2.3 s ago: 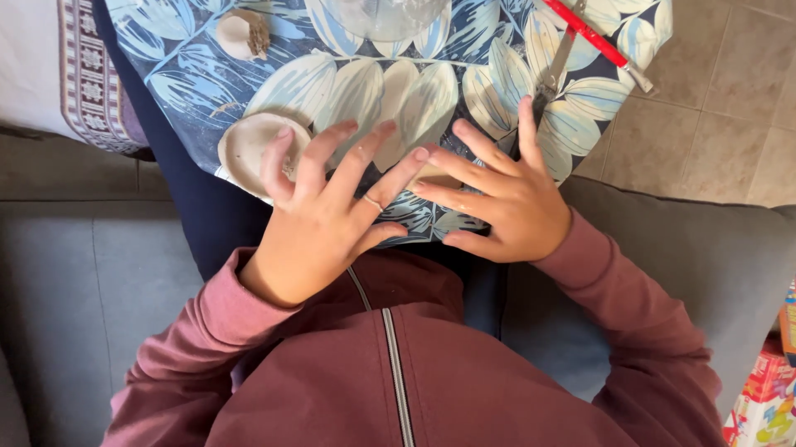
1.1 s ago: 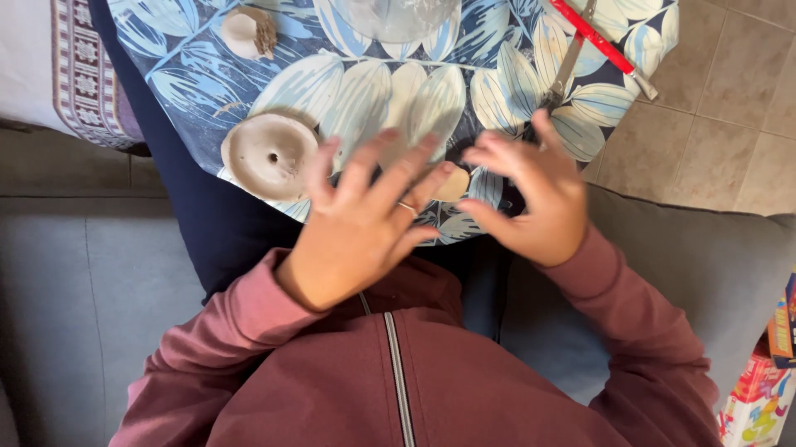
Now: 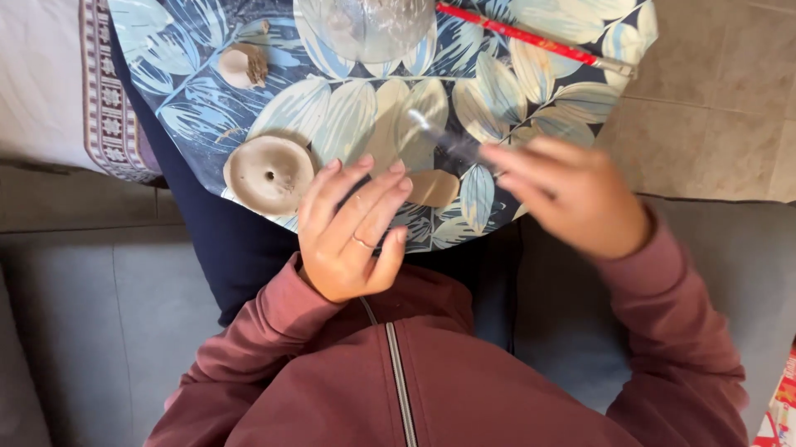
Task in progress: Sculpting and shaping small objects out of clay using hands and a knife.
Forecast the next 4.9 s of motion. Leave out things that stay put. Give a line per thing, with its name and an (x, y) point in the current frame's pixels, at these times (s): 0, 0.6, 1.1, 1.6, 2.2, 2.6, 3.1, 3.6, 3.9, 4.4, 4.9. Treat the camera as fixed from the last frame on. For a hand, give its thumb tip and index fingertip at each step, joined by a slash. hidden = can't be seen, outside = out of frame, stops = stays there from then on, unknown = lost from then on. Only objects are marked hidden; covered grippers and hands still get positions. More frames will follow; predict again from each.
black-handled knife: (458, 144) (450, 179) (445, 178) (450, 183) (448, 202) (448, 204) (453, 203) (508, 167) (535, 225) (503, 192) (496, 190)
left hand: (407, 223)/(407, 181) (398, 213)/(411, 163) (399, 214)/(411, 163) (400, 225)/(409, 160) (402, 223)/(411, 190) (405, 221)/(408, 191) (389, 232)/(407, 200) (378, 229)/(389, 206) (429, 209)/(444, 184) (456, 218)/(476, 177) (455, 218)/(476, 176)
right hand: (506, 180)/(487, 146) (491, 191)/(460, 176) (481, 182)/(463, 176) (495, 192)/(466, 179) (491, 212)/(459, 202) (487, 213)/(461, 200) (496, 209)/(465, 199) (525, 207)/(512, 146) (530, 254)/(542, 194) (497, 253)/(504, 199) (492, 255)/(495, 199)

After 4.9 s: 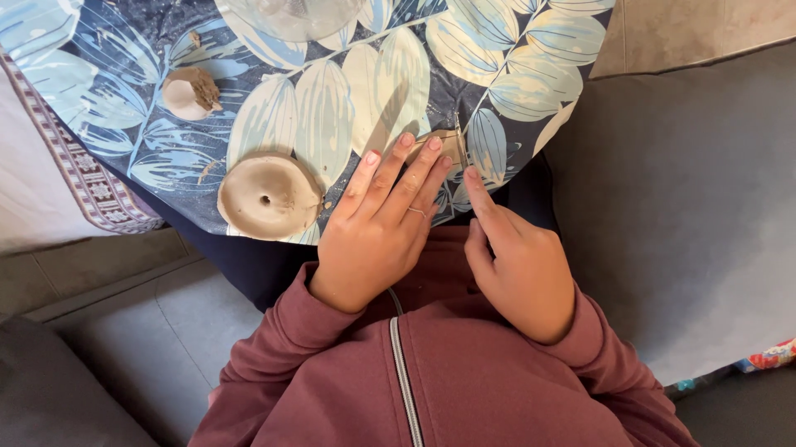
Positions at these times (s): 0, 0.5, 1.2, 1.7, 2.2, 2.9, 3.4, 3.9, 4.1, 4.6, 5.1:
black-handled knife: (466, 161) (498, 173) (425, 178) (462, 185) (483, 67) (509, 84) stops
tiny clay offcut: hidden hidden hidden hidden hidden (403, 182) (412, 191) (413, 190) (416, 193) (413, 201) (411, 201)
left hand: (432, 200)/(442, 150) (406, 215)/(418, 172) (395, 235)/(410, 226) (387, 236)/(401, 205) (421, 210)/(387, 169) (426, 204)/(392, 157) (424, 202)/(407, 188) (422, 199)/(405, 179) (420, 200)/(409, 187) (418, 200)/(403, 197) (418, 197)/(401, 194)
right hand: (481, 227)/(469, 170) (505, 236)/(502, 178) (444, 247)/(429, 185) (469, 248)/(466, 189) (513, 116)/(488, 68) (461, 187)/(451, 131) (472, 187)/(453, 149) (462, 175)/(464, 164) (462, 191)/(464, 183) (463, 194)/(453, 191) (440, 186)/(409, 178)

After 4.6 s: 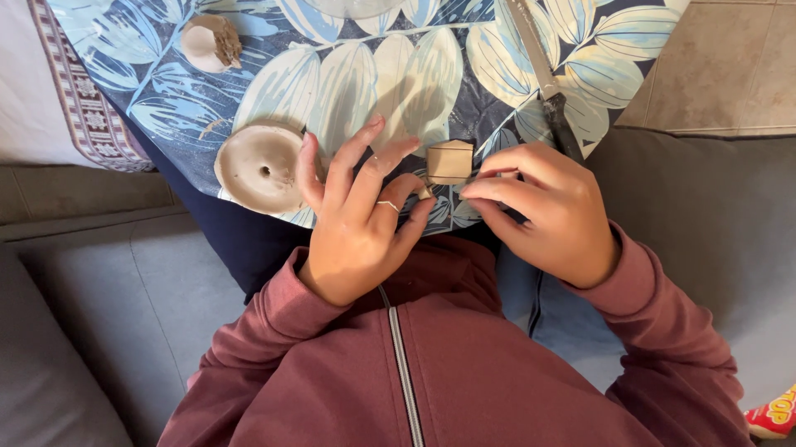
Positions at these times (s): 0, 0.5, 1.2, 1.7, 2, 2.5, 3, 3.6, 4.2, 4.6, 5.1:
left hand: (428, 194)/(414, 189) (429, 190)/(412, 184) (421, 184)/(409, 181) (420, 185)/(409, 187) (419, 187)/(406, 187) (420, 188)/(406, 192) (417, 186)/(405, 193) (421, 190)/(407, 194) (431, 189)/(418, 177) (429, 190)/(414, 185) (422, 178)/(410, 183)
right hand: (475, 196)/(466, 192) (453, 183)/(424, 170) (457, 186)/(416, 167) (454, 179)/(437, 168) (457, 189)/(423, 182) (471, 181)/(439, 177) (470, 183)/(429, 175) (471, 181)/(447, 178) (458, 178)/(458, 170) (485, 167)/(489, 169) (469, 167)/(472, 167)

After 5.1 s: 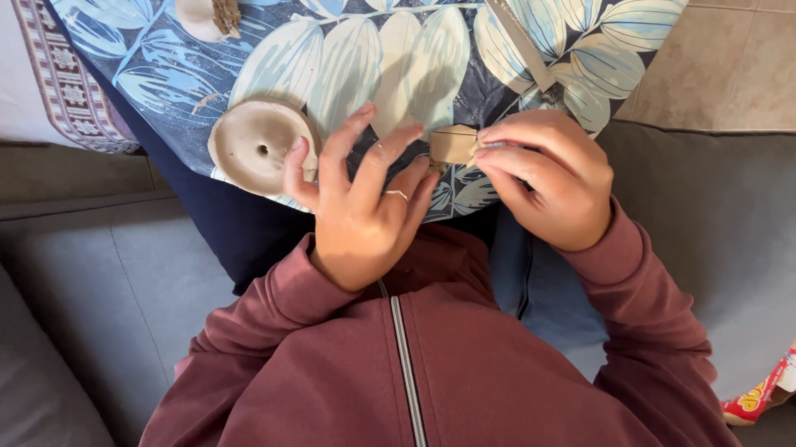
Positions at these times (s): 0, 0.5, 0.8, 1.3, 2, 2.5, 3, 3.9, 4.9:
tiny clay offcut: (435, 166) (417, 160) (407, 153) (407, 153) (407, 153) (407, 153) (407, 153) hidden hidden
left hand: (428, 164)/(417, 169) (403, 158)/(404, 125) (443, 176)/(431, 143) (434, 169)/(419, 154) (435, 170)/(416, 159) (432, 170)/(416, 157) (433, 172)/(419, 155) (450, 184)/(445, 136) (387, 152)/(389, 127)
right hand: (477, 154)/(481, 153) (482, 138)/(452, 128) (473, 160)/(436, 131) (487, 137)/(454, 132) (473, 161)/(446, 118) (479, 158)/(448, 130) (463, 144)/(452, 112) (488, 124)/(481, 108) (417, 159)/(449, 168)

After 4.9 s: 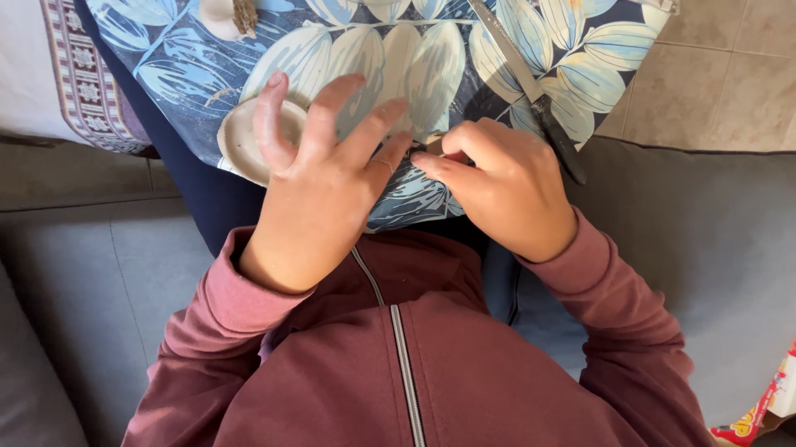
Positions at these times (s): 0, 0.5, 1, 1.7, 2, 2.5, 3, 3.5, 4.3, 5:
small flat clay slab: (435, 147) (435, 147) (435, 147) (445, 154) (445, 154) (445, 156) (459, 159) (459, 168) (439, 146) (415, 157)
left hand: (394, 148)/(397, 124) (394, 132)/(395, 133) (372, 163)/(363, 132) (413, 157)/(404, 123) (417, 156)/(410, 126) (434, 142)/(421, 134) (447, 145)/(444, 136) (445, 149)/(453, 136) (398, 153)/(407, 102) (412, 182)/(408, 132)
right hand: (422, 155)/(452, 164) (435, 149)/(434, 145) (469, 134)/(469, 122) (460, 166)/(460, 144) (447, 165)/(458, 138) (455, 158)/(458, 135) (462, 176)/(463, 122) (464, 171)/(470, 163) (440, 150)/(436, 142) (419, 167)/(420, 144)

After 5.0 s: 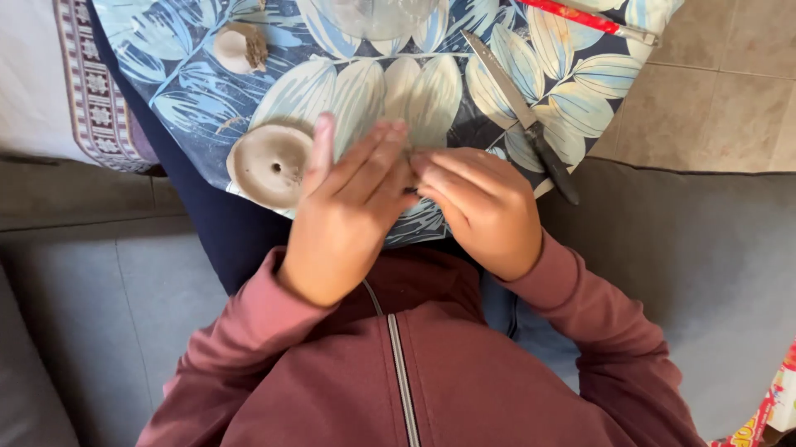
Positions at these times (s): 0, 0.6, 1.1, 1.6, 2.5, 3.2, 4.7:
left hand: (412, 200)/(409, 153) (353, 170)/(346, 133) (262, 126)/(379, 82) (341, 112)/(375, 149) (293, 55)/outside (391, 315)/outside (398, 230)/(410, 63)
right hand: (419, 186)/(420, 165) (402, 188)/(397, 161) (432, 135)/(419, 120) (370, 231)/(373, 151) (426, 163)/(407, 138) (522, 316)/(543, 183) (624, 265)/(721, 16)

